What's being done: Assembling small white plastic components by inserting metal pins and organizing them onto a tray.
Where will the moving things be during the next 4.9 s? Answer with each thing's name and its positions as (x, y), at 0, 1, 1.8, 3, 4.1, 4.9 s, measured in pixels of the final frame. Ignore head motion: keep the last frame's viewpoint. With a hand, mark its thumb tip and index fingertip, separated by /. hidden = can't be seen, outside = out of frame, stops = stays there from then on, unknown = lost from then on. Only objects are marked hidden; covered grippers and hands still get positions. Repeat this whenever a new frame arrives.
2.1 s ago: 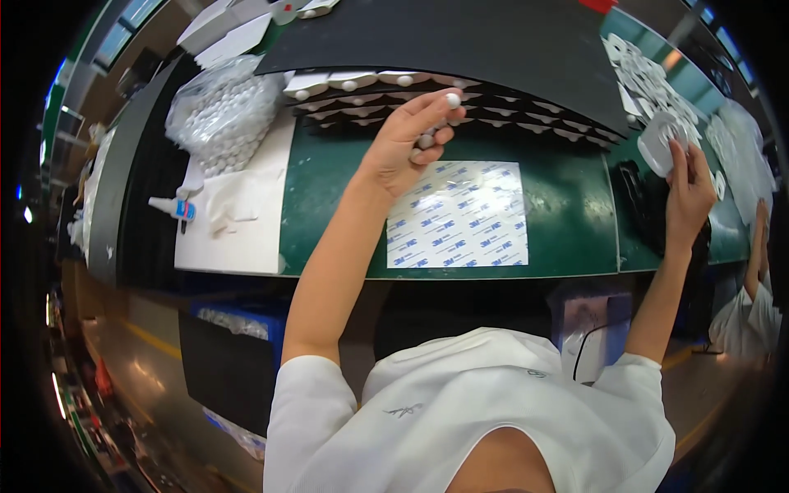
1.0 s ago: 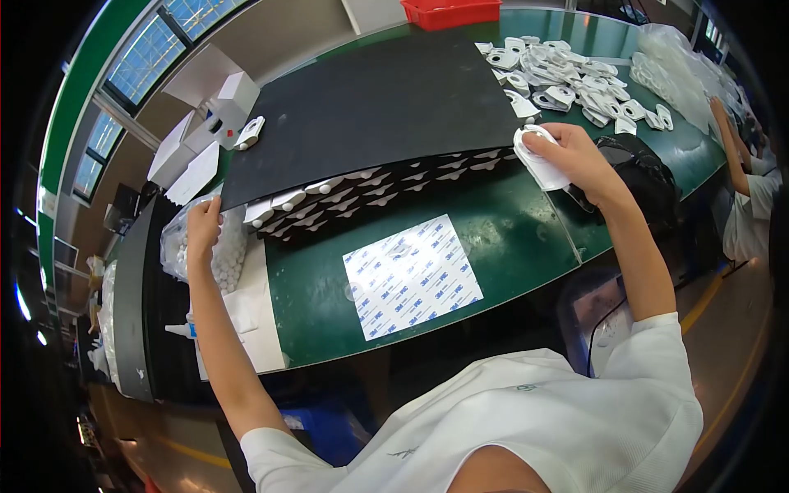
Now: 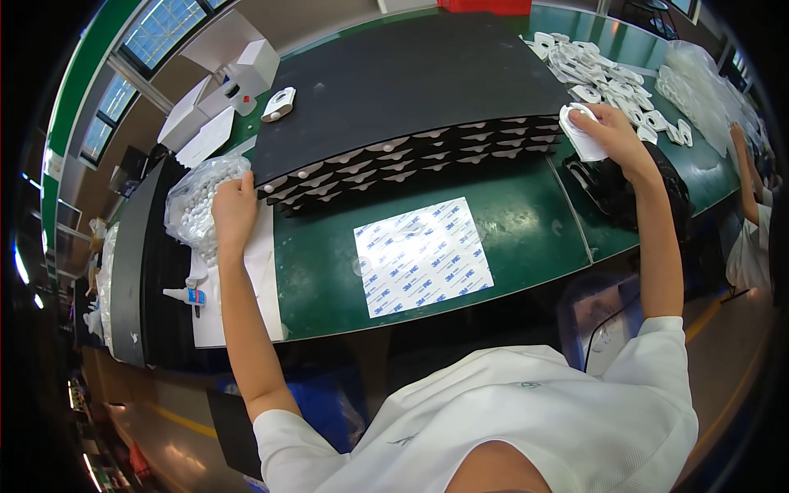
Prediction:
large black foam board: (404, 89) (378, 102) stops
white plastic bracket with round hole: (582, 132) (534, 173) (544, 171) (516, 181) (423, 212) (463, 169)
left hand: (249, 172)/(248, 196) outside outside (375, 164)/(398, 169) (381, 170)/(389, 152) (415, 195)/(413, 174)
right hand: (573, 113)/(575, 129) (540, 175)/(539, 153) (548, 174)/(548, 157) (533, 182)/(524, 157) (442, 209)/(438, 201) (469, 175)/(454, 167)

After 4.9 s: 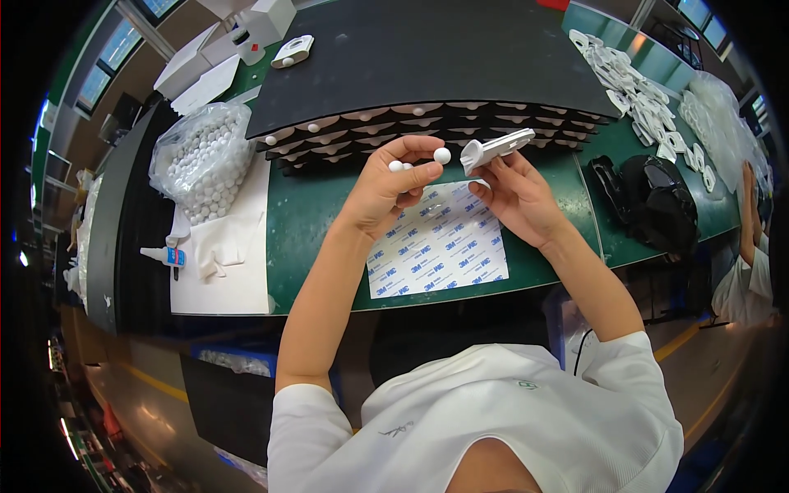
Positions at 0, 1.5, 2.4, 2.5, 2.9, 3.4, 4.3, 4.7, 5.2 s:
white plastic bracket with round hole: (292, 52) (292, 52) (275, 55) (296, 65) (411, 145) (419, 156) (288, 221) (298, 221) (291, 212)
white plastic bracket with round hole: (496, 149) (349, 31) (318, 40) stops
white wiping cloth: (222, 249) (222, 249) (222, 249) (222, 249) (222, 249) (222, 249) (205, 255) (276, 255) (242, 254)
handful of small white balls: (399, 166) (401, 173) (391, 185) (389, 187) hidden hidden hidden (260, 245) (218, 260)
left hand: (441, 168)/(439, 145) (400, 133)/(419, 143) (394, 126)/(401, 153) (391, 124)/(401, 153) (356, 111)/(382, 139) (387, 122)/(396, 150) (255, 214)/(248, 213) (283, 227)/(282, 226) (227, 240)/(222, 243)
right hand: (500, 156)/(483, 145) (345, 17)/(350, 18) (301, 72)/(295, 64) (332, 85)/(318, 75) (460, 182)/(440, 175) (462, 195)/(442, 186) (306, 229)/(302, 216) (305, 235)/(301, 219) (312, 220)/(310, 203)

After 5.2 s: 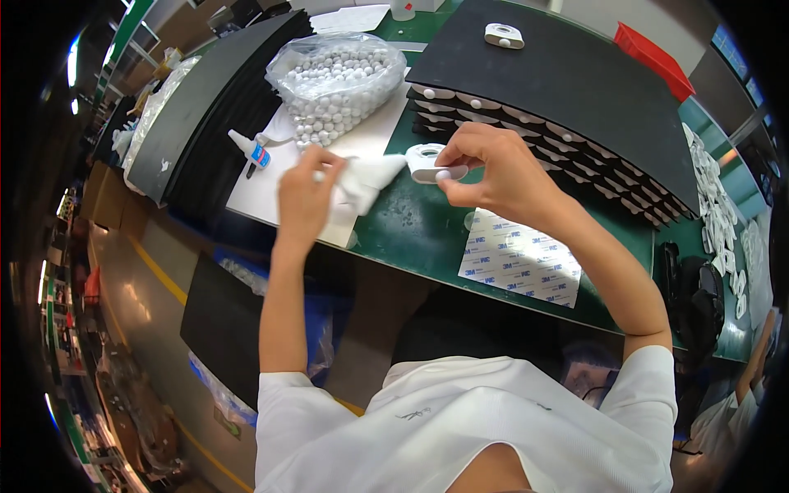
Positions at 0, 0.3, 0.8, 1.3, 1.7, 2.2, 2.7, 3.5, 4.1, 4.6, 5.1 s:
white plastic bracket with round hole: (433, 164) (485, 44) (528, 42) stops
white plastic bracket with round hole: hidden hidden hidden hidden hidden (721, 252) (634, 252) (604, 213) (546, 206) (540, 215) (599, 198)
white wiping cloth: (364, 179) (294, 169) (303, 180) (309, 170) stops
handful of small white balls: (318, 176) hidden hidden hidden hidden (506, 174) (506, 164) (511, 178) (506, 182) (510, 179) (554, 166)
left hand: (338, 161)/(329, 163) (269, 142)/(263, 149) (289, 162)/(283, 159) (298, 147)/(290, 155) (320, 135)/(321, 144) (533, 153)/(538, 164) (524, 124)/(533, 158) (543, 153)/(547, 156) (544, 160)/(549, 149) (544, 152)/(551, 151) (553, 170)/(555, 163)
right hand: (448, 181)/(450, 166) (518, 73)/(517, 58) (533, 51)/(534, 42) (615, 88)/(613, 65) (722, 269)/(730, 251) (720, 251)/(729, 256) (655, 265)/(648, 251) (619, 232)/(623, 222) (565, 216)/(563, 209) (565, 220)/(565, 210) (603, 205)/(594, 191)

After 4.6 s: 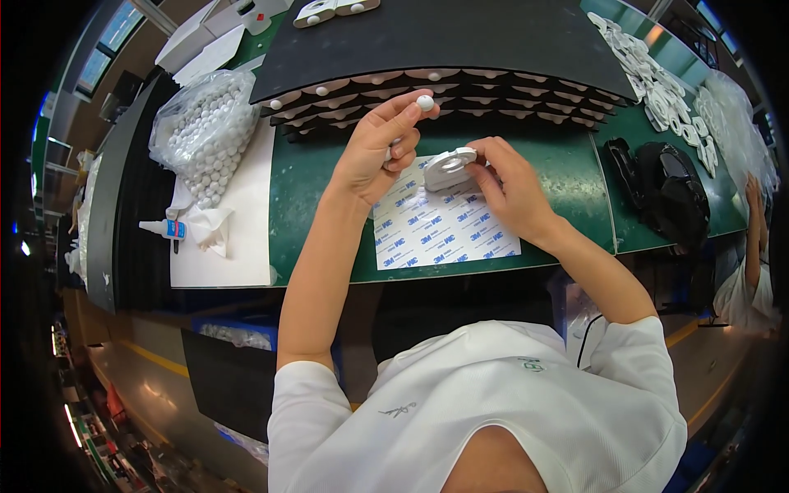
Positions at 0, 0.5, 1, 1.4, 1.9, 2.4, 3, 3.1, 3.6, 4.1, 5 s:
white plastic bracket with round hole: (449, 169) (507, 124) (489, 151) (499, 107) (489, 117) outside outside stops
white plastic bracket with round hole: hidden hidden hidden hidden hidden hidden hidden hidden hidden (658, 71) (451, 156)
handful of small white balls: (392, 148) (434, 114) (401, 130) (407, 133) (417, 141) (399, 146) (378, 152) (374, 154) (404, 130) (392, 155) (423, 105)
left hand: (416, 104)/(428, 97) (432, 118)/(436, 109) (432, 117)/(436, 100) (447, 131)/(446, 114) (457, 144)/(451, 129) (356, 81)/(368, 85) (405, 122)/(414, 104) (397, 130)/(408, 107) (403, 109)/(417, 125) (424, 113)/(429, 104) (417, 108)/(426, 97)
right hand: (477, 163)/(472, 153) (513, 131)/(497, 119) (513, 155)/(513, 154) (499, 117)/(490, 104) (493, 129)/(488, 114) outside outside outside (619, 73)/(640, 82) (663, 85)/(666, 86) (469, 164)/(464, 156)

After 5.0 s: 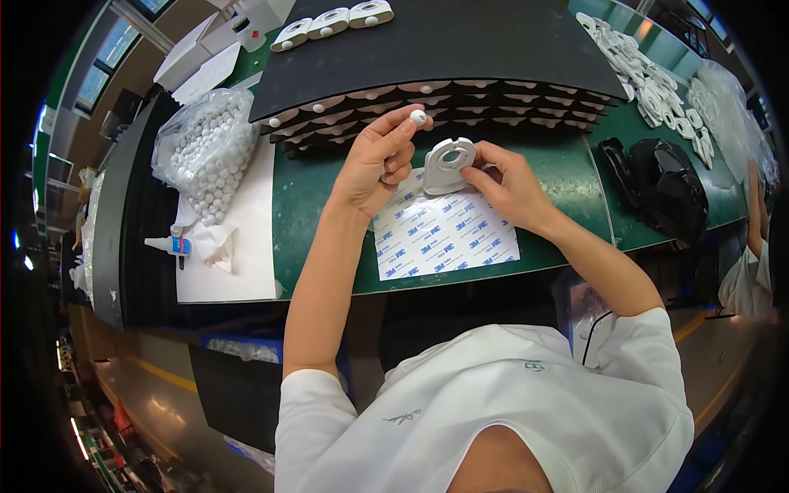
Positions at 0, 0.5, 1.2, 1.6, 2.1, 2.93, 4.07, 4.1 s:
white plastic bracket with round hole: (448, 166) (445, 182) (505, 151) (492, 174) (498, 125) (474, 121) (416, 7) (416, 7)
handful of small white balls: (418, 118) (419, 118) (430, 131) (438, 134) (403, 157) (408, 158) (387, 175) (387, 174)
left hand: (412, 122)/(420, 110) (412, 120)/(422, 111) (426, 133)/(432, 129) (433, 143)/(437, 125) (446, 146)/(449, 139) (454, 154)/(444, 153) (406, 141)/(416, 125) (406, 140)/(415, 126)
right hand: (466, 174)/(461, 166) (467, 181)/(463, 172) (496, 160)/(493, 146) (506, 181)/(512, 174) (497, 133)/(493, 123) (487, 139)/(473, 122) outside outside

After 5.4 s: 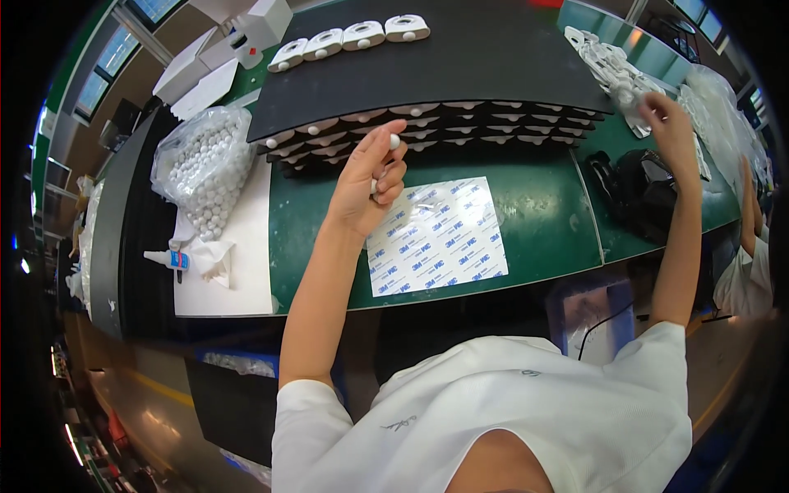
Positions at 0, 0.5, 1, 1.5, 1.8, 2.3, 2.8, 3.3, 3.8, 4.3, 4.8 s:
white plastic bracket with round hole: (634, 106) (446, 181) (446, 186) (480, 159) (489, 153) (489, 149) (487, 148) (483, 153) (474, 147) (449, 71) (443, 26)
handful of small white balls: (375, 186) (381, 173) (409, 137) (420, 142) (439, 161) (436, 161) (440, 164) (441, 166) (417, 173) (394, 180) (372, 187)
left hand: (383, 131)/(402, 128) (389, 135)/(399, 133) (403, 143)/(409, 127) (412, 145)/(421, 139) (436, 170)/(439, 151) (432, 160)/(434, 162) (434, 163)/(443, 160) (442, 178)/(442, 158) (450, 185)/(446, 162) (433, 168)/(428, 141) (388, 172)/(401, 140)
right hand: (643, 113)/(642, 106) (464, 188)/(460, 178) (465, 190)/(460, 179) (478, 172)/(469, 161) (488, 164)/(476, 149) (491, 157)/(476, 146) (490, 156)/(475, 145) (486, 159)/(473, 147) (484, 158)/(472, 145) (478, 80)/(470, 55) (454, 15)/(456, 19)

